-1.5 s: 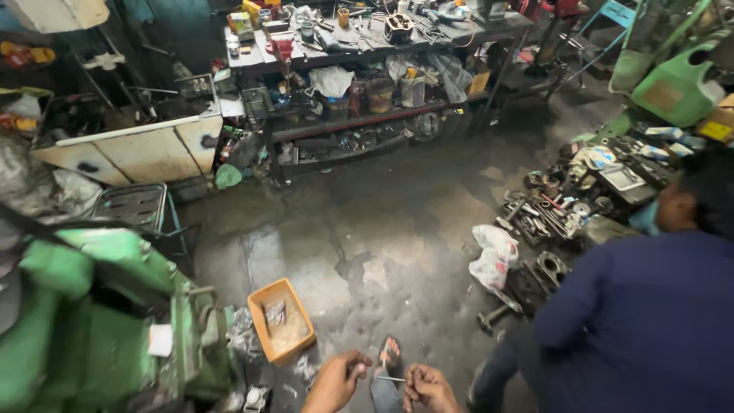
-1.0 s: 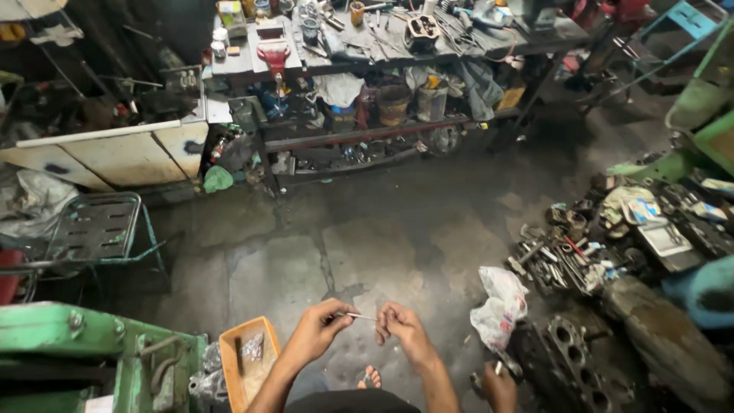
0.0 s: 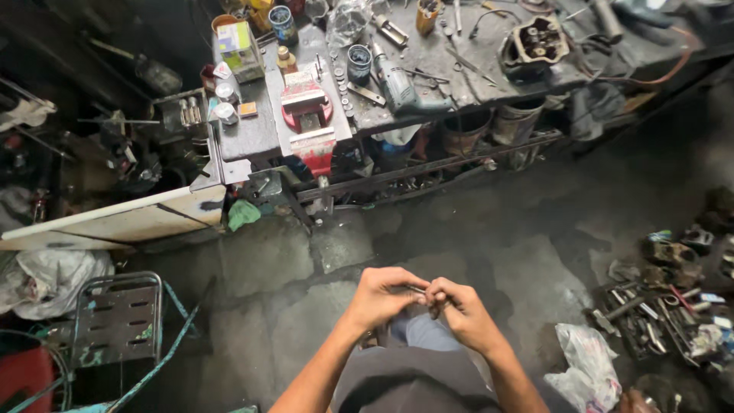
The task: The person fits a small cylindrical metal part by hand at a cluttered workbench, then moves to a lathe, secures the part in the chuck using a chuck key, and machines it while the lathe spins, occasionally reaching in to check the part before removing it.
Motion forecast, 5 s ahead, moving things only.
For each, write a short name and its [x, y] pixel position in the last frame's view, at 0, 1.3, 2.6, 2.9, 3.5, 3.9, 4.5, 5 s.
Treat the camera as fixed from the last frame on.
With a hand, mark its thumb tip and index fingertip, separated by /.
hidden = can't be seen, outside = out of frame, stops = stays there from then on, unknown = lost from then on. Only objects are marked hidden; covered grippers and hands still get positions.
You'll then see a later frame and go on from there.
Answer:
shiny small metal sleeve (valve guide): [411, 289] [425, 53] [419, 107] [429, 97] [447, 94] [453, 79] stops
thin steel rod: [424, 293] [444, 62] hidden hidden [472, 84] [477, 71] [478, 68] [481, 62]
dark small metal sleeve (valve guide): hidden hidden hidden hidden [453, 100] [457, 88] [457, 87] [459, 81]
left hand: [418, 298]/[423, 285] [417, 47]/[429, 65] [421, 105]/[419, 103] [430, 94]/[430, 93] [446, 95]/[443, 95] [453, 78]/[448, 79] stops
right hand: [446, 304]/[433, 304] [438, 75]/[442, 55] [452, 50]/[458, 53] [456, 66]/[460, 68] [461, 93]/[457, 101] [461, 83]/[457, 91] [462, 82]/[456, 89] [465, 76]/[459, 85]

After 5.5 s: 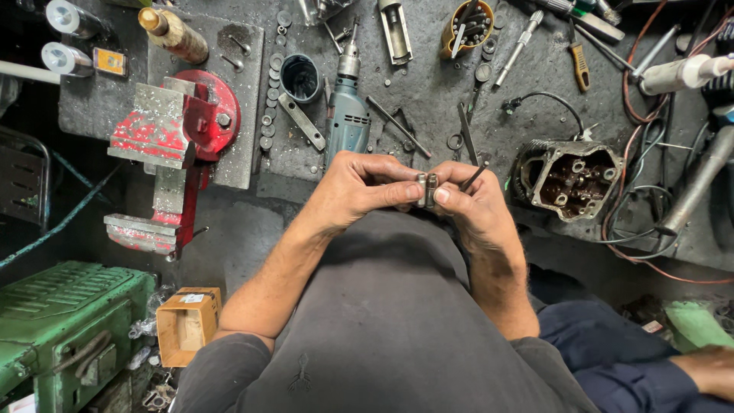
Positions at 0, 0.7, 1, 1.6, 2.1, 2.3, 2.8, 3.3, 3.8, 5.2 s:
shiny small metal sleeve (valve guide): [422, 187] [436, 187] [442, 187] [447, 184] [450, 181] [452, 180] [453, 174] [458, 164] [461, 166] [463, 173]
thin steel rod: [474, 176] [486, 176] [490, 177] [495, 177] [499, 175] [501, 174] [501, 168] [506, 160] [508, 162] [509, 175]
dark small metal sleeve (valve guide): [431, 189] [446, 190] [451, 191] [461, 187] [466, 182] [469, 182] [472, 172] [479, 161] [484, 162] [480, 174]
left hand: [412, 191]/[419, 178] [428, 193]/[435, 180] [432, 190]/[440, 179] [438, 187]/[446, 176] [442, 184]/[450, 174] [444, 184]/[452, 174] [445, 178]/[453, 168] [451, 168]/[459, 158] [453, 169]/[460, 160] [455, 180]/[464, 166]
right hand: [439, 193]/[430, 189] [454, 191]/[442, 185] [458, 191]/[447, 186] [462, 189]/[453, 185] [466, 187]/[454, 182] [468, 187]/[457, 181] [469, 179]/[457, 177] [474, 171]/[461, 166] [479, 172]/[464, 168] [468, 187]/[463, 179]

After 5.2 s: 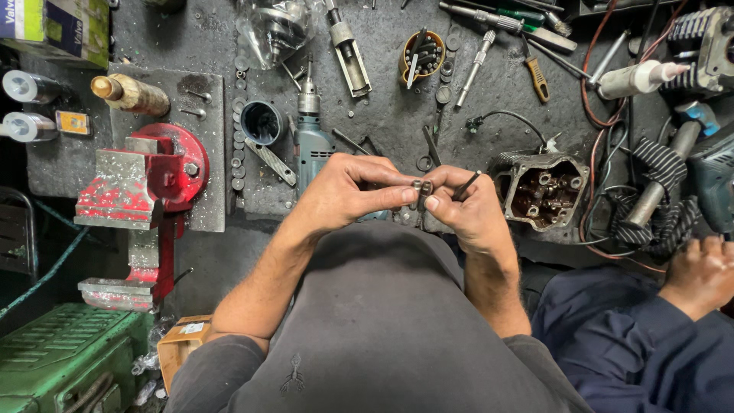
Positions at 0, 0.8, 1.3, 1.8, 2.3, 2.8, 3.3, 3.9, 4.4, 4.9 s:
shiny small metal sleeve (valve guide): [416, 190] [410, 189] [412, 187] [409, 191] [410, 192] [382, 184] [361, 149] [357, 142] [341, 171] [328, 215]
thin steel rod: [467, 185] [462, 184] [462, 181] [457, 183] [460, 184] [478, 154] [493, 114] [389, 151] [381, 179] [347, 208]
dark small metal sleeve (valve guide): [425, 194] [419, 192] [420, 191] [418, 194] [418, 195] [444, 158] [472, 117] [509, 64] stops
left hand: [409, 198]/[417, 183] [403, 194]/[410, 181] [403, 192]/[412, 179] [400, 196]/[410, 182] [402, 195]/[412, 182] [380, 178]/[388, 177] [359, 148]/[369, 140] [353, 143]/[364, 138] [354, 181]/[356, 162] [344, 217]/[337, 199]
right hand: [427, 201]/[423, 192] [421, 199]/[418, 190] [425, 196]/[419, 190] [425, 197]/[418, 192] [425, 199]/[418, 194] [448, 157]/[444, 162] [472, 118]/[484, 97] [408, 175]/[392, 180] [417, 183]/[411, 198] [360, 205]/[362, 217]

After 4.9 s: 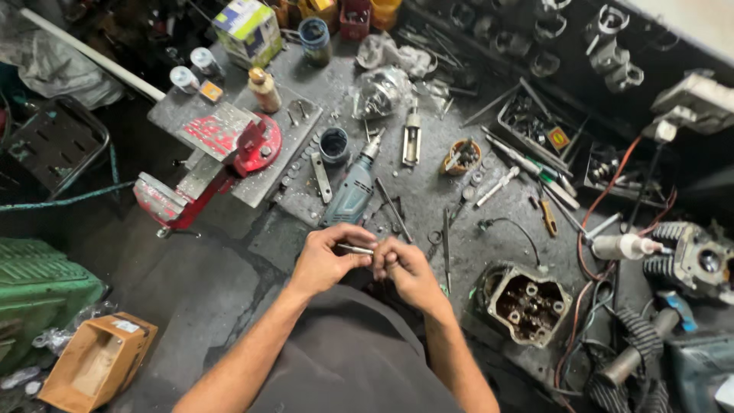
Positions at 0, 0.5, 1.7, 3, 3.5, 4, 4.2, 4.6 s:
shiny small metal sleeve (valve guide): [356, 249] [298, 229] hidden outside hidden hidden hidden hidden
thin steel rod: [373, 251] hidden hidden outside outside outside outside hidden
left hand: [367, 257]/[369, 239] [298, 238]/[309, 237] [291, 352]/[304, 348] outside outside outside outside outside
right hand: [384, 253]/[380, 266] [316, 254]/[305, 259] [315, 388]/[309, 383] outside outside outside outside outside

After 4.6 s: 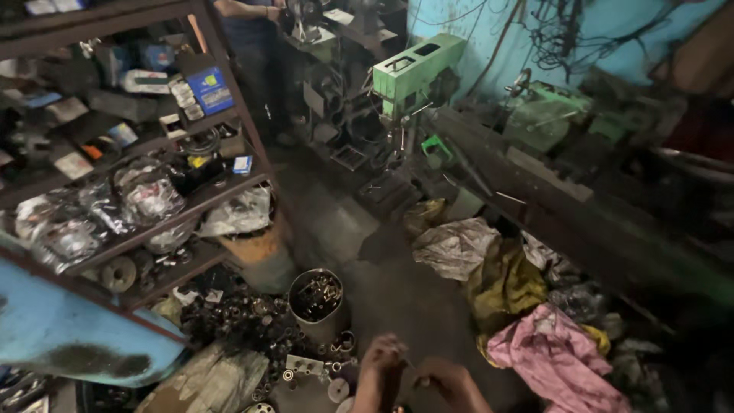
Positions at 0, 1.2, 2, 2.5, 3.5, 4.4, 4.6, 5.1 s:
left hand: [405, 359]/[399, 358] [399, 137]/[402, 139] [414, 68]/[418, 62] [483, 130]/[492, 124] [379, 157]/[376, 154] [325, 169]/[328, 174] [295, 138]/[297, 141] [290, 130]/[287, 132]
right hand: [431, 393]/[421, 383] [411, 161]/[411, 158] [401, 154]/[403, 150] [496, 250]/[502, 257] [398, 145]/[399, 151] [303, 110]/[306, 115] [286, 98]/[292, 103] [277, 101]/[281, 101]

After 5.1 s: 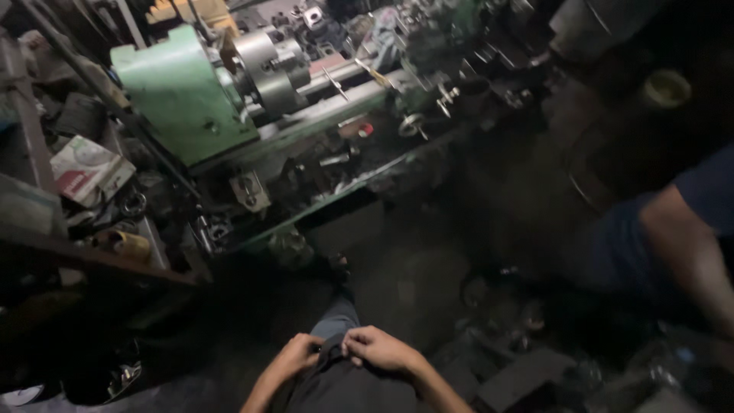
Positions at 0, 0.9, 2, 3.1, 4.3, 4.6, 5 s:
shiny small metal sleeve (valve guide): hidden hidden [341, 125] hidden [305, 102] stops
T-handle chuck key: [335, 84] [335, 84] [335, 84] [326, 76] [291, 88] [283, 91] [278, 95]
round steel lathe chuck: [273, 72] [273, 72] [273, 72] [273, 72] [255, 69] stops
left hand: [326, 353]/[330, 345] [340, 259]/[349, 254] [340, 121]/[332, 118] [331, 72]/[322, 68] [287, 87]/[282, 70] [286, 82]/[272, 65] [294, 104]/[295, 91]
right hand: [345, 343]/[345, 355] [346, 246]/[345, 245] [353, 120]/[351, 115] [371, 131]/[364, 133] [313, 103]/[309, 100] stops

